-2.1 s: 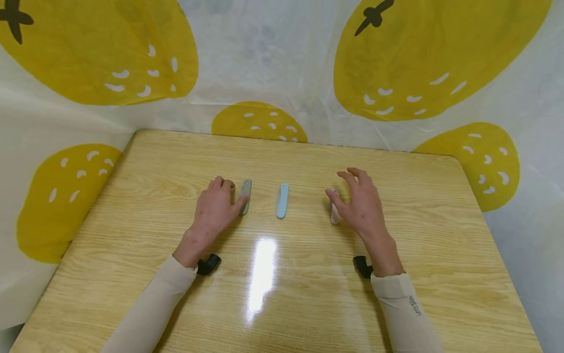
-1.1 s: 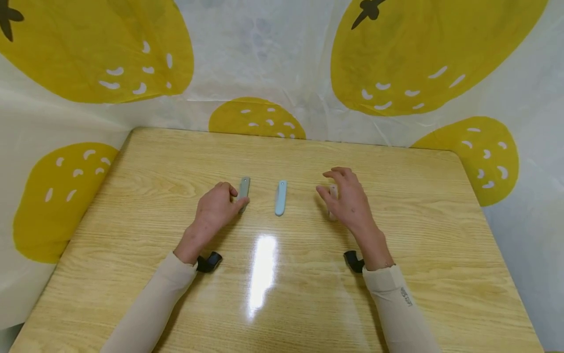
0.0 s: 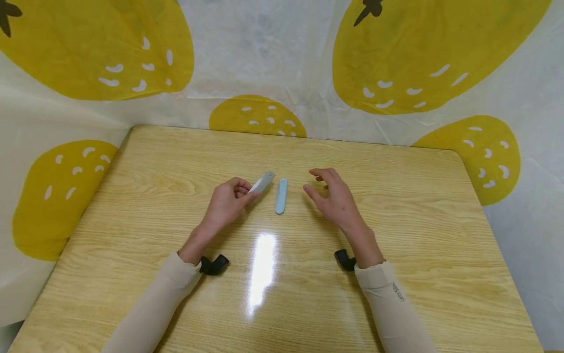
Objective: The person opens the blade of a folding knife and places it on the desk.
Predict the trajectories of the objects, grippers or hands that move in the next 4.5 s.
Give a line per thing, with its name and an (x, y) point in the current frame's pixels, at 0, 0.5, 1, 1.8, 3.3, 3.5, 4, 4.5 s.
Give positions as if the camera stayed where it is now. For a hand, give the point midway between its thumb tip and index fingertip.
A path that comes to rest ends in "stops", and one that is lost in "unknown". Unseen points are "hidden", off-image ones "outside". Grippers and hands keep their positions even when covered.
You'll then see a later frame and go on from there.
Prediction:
grey-green folding knife: (261, 185) (270, 186) (280, 188) (284, 190) (285, 192) (285, 195) (288, 191) (288, 189)
left hand: (259, 192) (268, 193) (276, 195) (282, 193) (276, 192) (273, 190) (273, 185) (273, 183)
right hand: (312, 180) (304, 180) (294, 182) (299, 178) (294, 183) (293, 186) (296, 179) (297, 179)

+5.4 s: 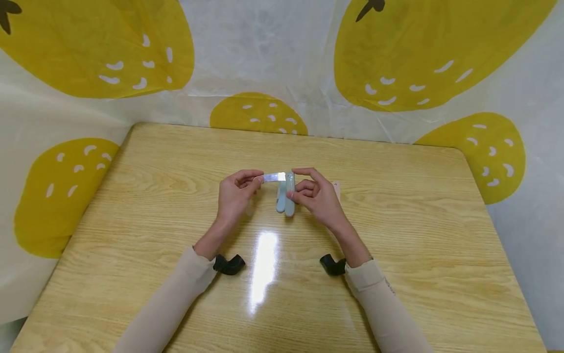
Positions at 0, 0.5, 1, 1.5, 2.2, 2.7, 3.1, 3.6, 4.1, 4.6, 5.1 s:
grey-green folding knife: (290, 189) (289, 189) (288, 190) (284, 192) (278, 195) (277, 195) (277, 189) (275, 184) (275, 180) (275, 176) (272, 174)
left hand: (268, 176) (265, 170) (264, 164) (264, 160) (267, 159) (269, 159) (267, 160) (270, 176) (270, 185) (272, 192) (272, 195)
right hand: (296, 183) (294, 184) (294, 185) (289, 188) (285, 194) (283, 195) (282, 189) (281, 182) (281, 178) (281, 174) (278, 174)

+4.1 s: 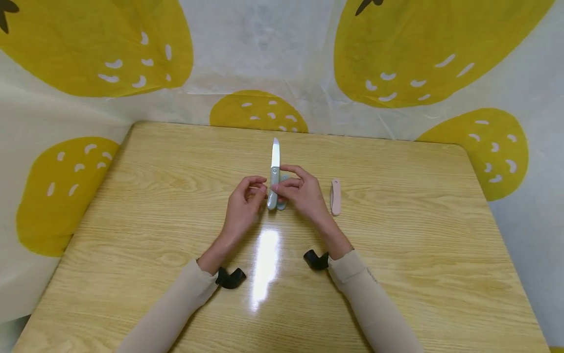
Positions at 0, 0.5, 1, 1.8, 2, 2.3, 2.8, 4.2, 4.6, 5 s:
grey-green folding knife: (275, 178) (275, 175) (272, 173) (262, 175) (260, 175) (257, 175) (256, 179) (255, 180) (254, 181) (255, 175)
left hand: (270, 184) (272, 191) (272, 194) (264, 195) (262, 194) (259, 195) (257, 198) stops
right hand: (281, 177) (281, 173) (278, 173) (270, 172) (268, 172) (265, 173) (262, 178) (262, 182) (269, 178) (277, 177)

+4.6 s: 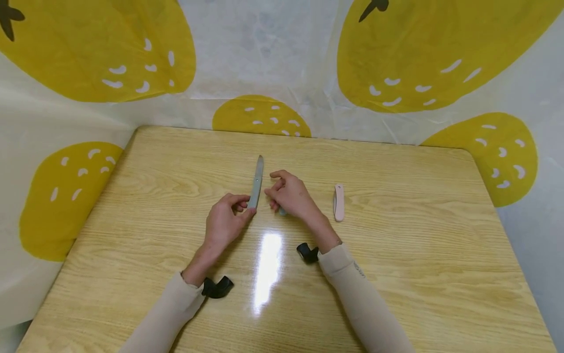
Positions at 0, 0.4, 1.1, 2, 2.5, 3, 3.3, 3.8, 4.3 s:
light blue folding knife: (283, 211) (283, 211) (285, 198) (285, 198) (288, 197) (290, 192) stops
left hand: (257, 205) (257, 201) (283, 207) (288, 209) (290, 206) (290, 194) stops
right hand: (272, 182) (280, 182) (291, 184) (293, 188) (295, 184) (297, 177) stops

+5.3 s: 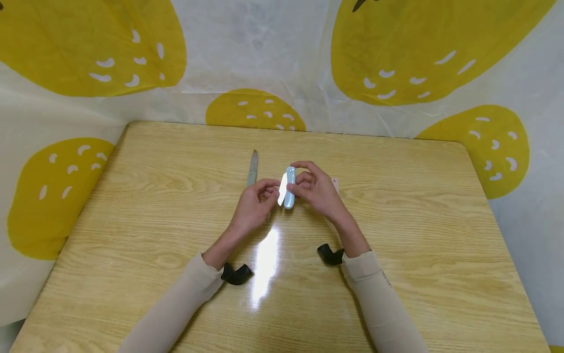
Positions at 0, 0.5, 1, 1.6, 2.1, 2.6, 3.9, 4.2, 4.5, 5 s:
light blue folding knife: (289, 187) (289, 181) (291, 182) (293, 183) (294, 183) (295, 181) (298, 184) (298, 184) (299, 180) (299, 177)
left hand: (285, 188) (287, 183) (288, 184) (285, 184) (282, 182) (284, 181) (279, 176) (277, 171) (276, 165) (277, 161)
right hand: (295, 176) (296, 170) (296, 171) (299, 174) (301, 174) (301, 171) (303, 175) (303, 176) (304, 172) (305, 168)

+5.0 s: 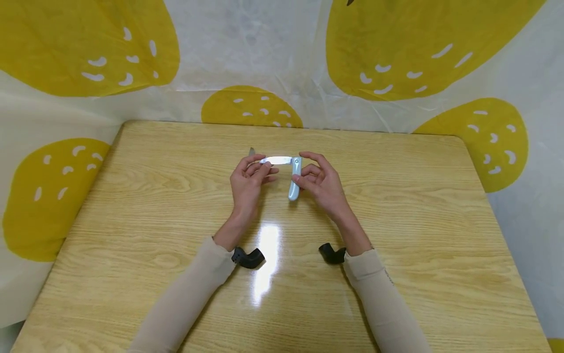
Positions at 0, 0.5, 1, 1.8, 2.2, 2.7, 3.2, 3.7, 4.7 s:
left hand: (273, 159) (274, 159) (274, 157) (274, 151) (276, 149) (277, 149) (281, 149) stops
right hand: (302, 166) (301, 167) (301, 169) (298, 172) (299, 173) (298, 174) (297, 173) (296, 173) (295, 178)

